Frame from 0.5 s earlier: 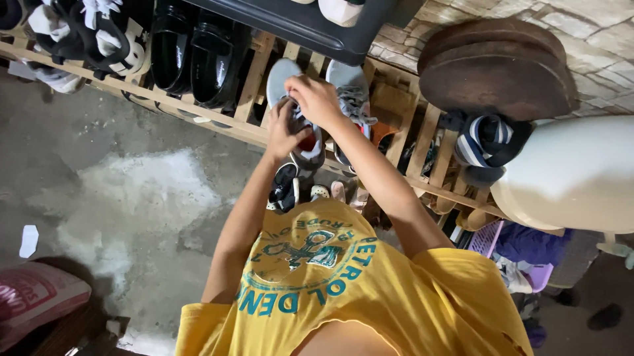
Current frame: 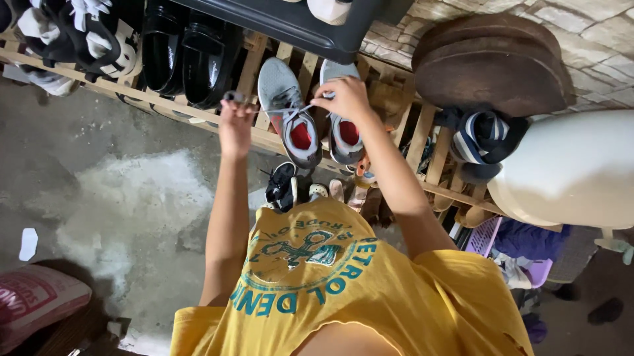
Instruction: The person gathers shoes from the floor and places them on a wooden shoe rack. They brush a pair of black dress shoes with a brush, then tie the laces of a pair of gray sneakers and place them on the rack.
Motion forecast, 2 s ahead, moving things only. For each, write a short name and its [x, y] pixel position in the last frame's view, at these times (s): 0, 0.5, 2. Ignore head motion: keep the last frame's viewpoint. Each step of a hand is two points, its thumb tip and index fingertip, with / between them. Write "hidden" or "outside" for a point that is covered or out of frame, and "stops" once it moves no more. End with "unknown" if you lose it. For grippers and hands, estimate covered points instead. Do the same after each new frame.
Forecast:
left hand: [220, 100]/[236, 108] [243, 126]/[233, 129] [286, 103]/[289, 95]
right hand: [313, 100]/[318, 98] [307, 111]/[305, 104] [291, 103]/[284, 93]

